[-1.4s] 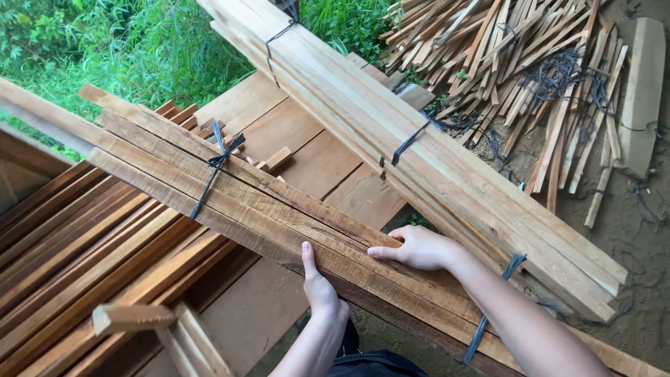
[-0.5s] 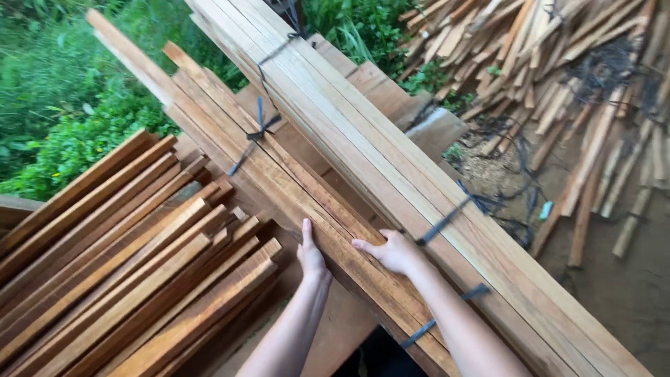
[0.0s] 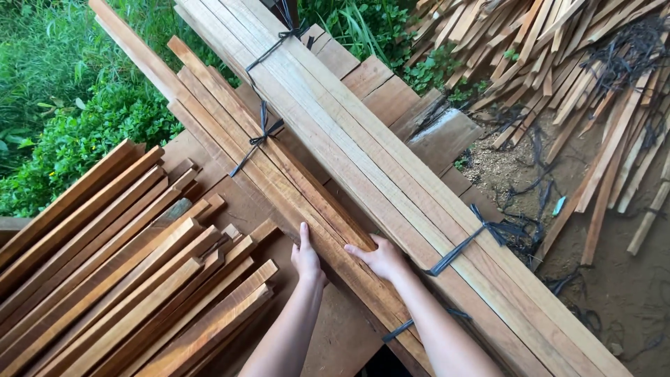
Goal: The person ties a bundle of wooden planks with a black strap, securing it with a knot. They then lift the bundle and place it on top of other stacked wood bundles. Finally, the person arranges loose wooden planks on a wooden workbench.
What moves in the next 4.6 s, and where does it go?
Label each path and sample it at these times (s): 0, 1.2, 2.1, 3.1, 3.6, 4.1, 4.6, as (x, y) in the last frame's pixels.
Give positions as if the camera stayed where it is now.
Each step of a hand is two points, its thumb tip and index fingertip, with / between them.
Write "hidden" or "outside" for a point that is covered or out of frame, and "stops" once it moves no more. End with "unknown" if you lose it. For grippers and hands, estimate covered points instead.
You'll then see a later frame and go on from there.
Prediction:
strapped bundle of brown planks: (330, 232) (342, 241) (336, 248) (335, 249) (336, 249) (333, 258) (330, 269)
left hand: (302, 225)/(306, 227) (334, 256)/(337, 259) (324, 263)/(334, 266) (311, 262)/(333, 257) (312, 263)/(327, 260) (310, 266)/(328, 260) (307, 280)/(333, 268)
right hand: (345, 250)/(369, 238) (363, 265)/(395, 247) (356, 268)/(388, 252) (354, 259)/(378, 246) (356, 260)/(379, 246) (351, 270)/(375, 251) (364, 282)/(384, 252)

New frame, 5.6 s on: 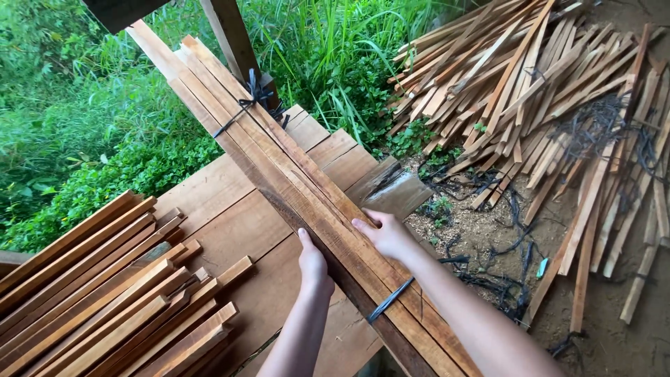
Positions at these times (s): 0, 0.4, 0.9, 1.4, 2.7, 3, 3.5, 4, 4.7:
strapped bundle of brown planks: (337, 232) (335, 234) (334, 239) (329, 231) (341, 216) (347, 206) (361, 215) (373, 221) (375, 214)
left hand: (301, 231)/(323, 231) (298, 233)/(320, 236) (292, 237)/(287, 235) (298, 239)/(296, 226) (303, 234)/(294, 228) (356, 294)/(342, 284) (380, 310)/(359, 297) (388, 313)/(371, 291) (395, 314)/(379, 292)
right hand: (351, 222)/(364, 209) (347, 225)/(358, 213) (351, 229)/(363, 205) (340, 220)/(344, 203) (366, 218)/(367, 203) (429, 259)/(424, 244) (450, 300)/(440, 283) (455, 294)/(435, 285) (466, 300)/(439, 291)

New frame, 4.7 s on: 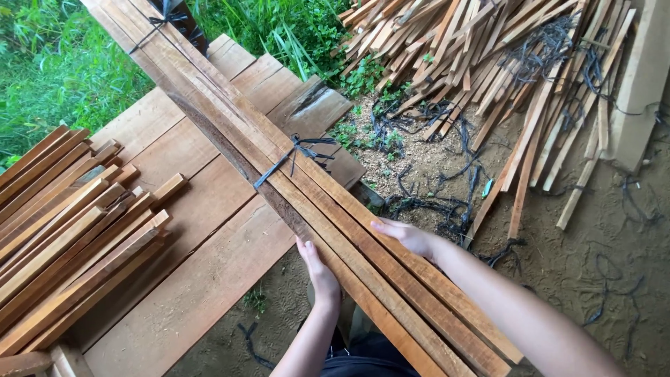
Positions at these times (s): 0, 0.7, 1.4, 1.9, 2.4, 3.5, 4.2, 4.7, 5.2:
strapped bundle of brown planks: (246, 136) (236, 161) (214, 139) (202, 151) (202, 151) (202, 151) hidden hidden hidden
pale plank with pointed end: (47, 254) (47, 254) (47, 254) (47, 254) (47, 254) (47, 254) (47, 254) (47, 254) outside
left hand: (307, 243)/(300, 227) (211, 169)/(225, 162) (213, 150)/(221, 152) (231, 167)/(197, 159) (152, 243)/(111, 238) outside outside outside outside
right hand: (372, 223)/(360, 221) (272, 148)/(285, 154) (256, 137)/(263, 141) (242, 157)/(250, 120) (160, 241)/(156, 203) outside outside outside outside

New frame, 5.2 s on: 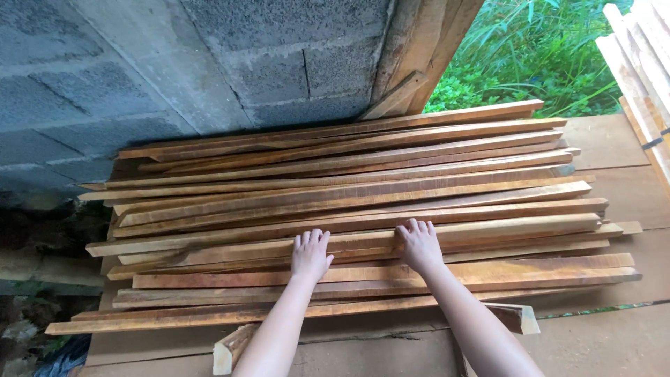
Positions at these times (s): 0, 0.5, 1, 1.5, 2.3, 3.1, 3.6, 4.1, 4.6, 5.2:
pale plank with pointed end: (382, 239) (389, 246) (371, 330) (370, 329) (371, 339) outside stops
left hand: (331, 255)/(325, 227) (341, 263)/(326, 235) (365, 369)/(338, 349) (359, 352)/(344, 331) (352, 357)/(340, 333) outside outside outside outside outside
right hand: (396, 252)/(400, 227) (396, 257)/(401, 241) (388, 365)/(392, 327) (380, 350)/(383, 326) (391, 357)/(400, 334) outside outside outside outside outside

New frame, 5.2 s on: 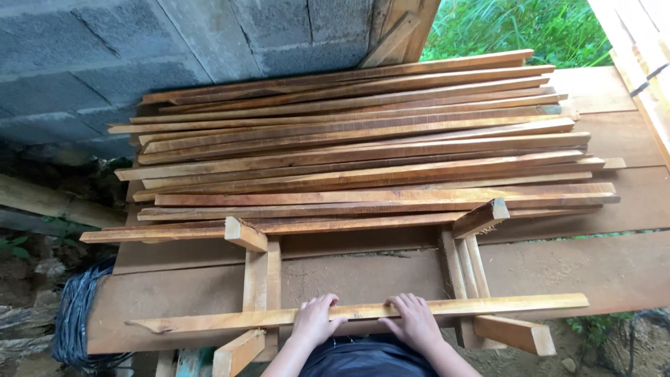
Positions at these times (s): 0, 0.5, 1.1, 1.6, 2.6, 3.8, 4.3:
gray-brown and orange plank: (377, 209) (377, 209) (377, 209) (367, 204) (359, 271) (368, 302) (368, 305)
left hand: (346, 323)/(334, 307) (343, 303)/(335, 311) (324, 220)/(314, 202) (325, 217)/(315, 201) (329, 283)/(323, 255) (336, 322)/(322, 292) (337, 328)/(324, 291)
right hand: (382, 319)/(391, 302) (379, 310)/(388, 304) (381, 219)/(395, 197) (380, 209)/(391, 196) (402, 286)/(402, 259) (378, 317)/(387, 290) (374, 326)/(392, 300)

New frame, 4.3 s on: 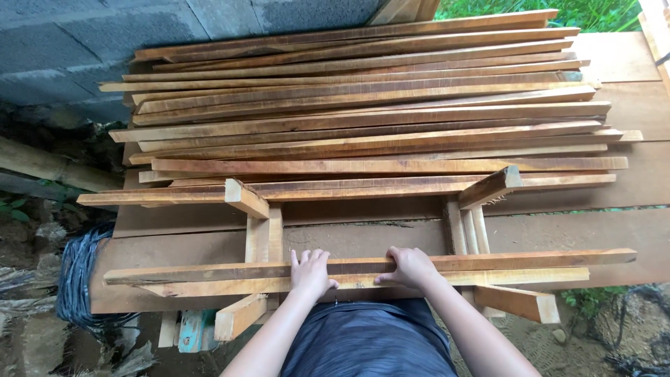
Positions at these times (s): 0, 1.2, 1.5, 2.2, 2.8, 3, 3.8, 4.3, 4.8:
gray-brown and orange plank: (368, 265) (379, 263) (387, 263) (377, 265) (373, 267) stops
long golden-brown plank: (351, 193) (351, 193) (351, 193) (351, 193) (351, 193) (351, 193) (349, 180) (344, 143) (356, 137)
left hand: (338, 287)/(325, 252) (343, 283)/(334, 254) (354, 284)/(343, 254) (346, 288)/(331, 255) (345, 287)/(329, 256) (346, 287)/(330, 258) (333, 192)/(330, 173) (332, 159)/(331, 149) (321, 184)/(320, 170)
right hand: (374, 284)/(392, 261) (388, 286)/(391, 252) (389, 292)/(399, 253) (376, 275)/(386, 257) (372, 270)/(395, 268) (372, 271)/(394, 266) (386, 186)/(386, 164) (388, 147)/(390, 134) (393, 180)/(397, 162)

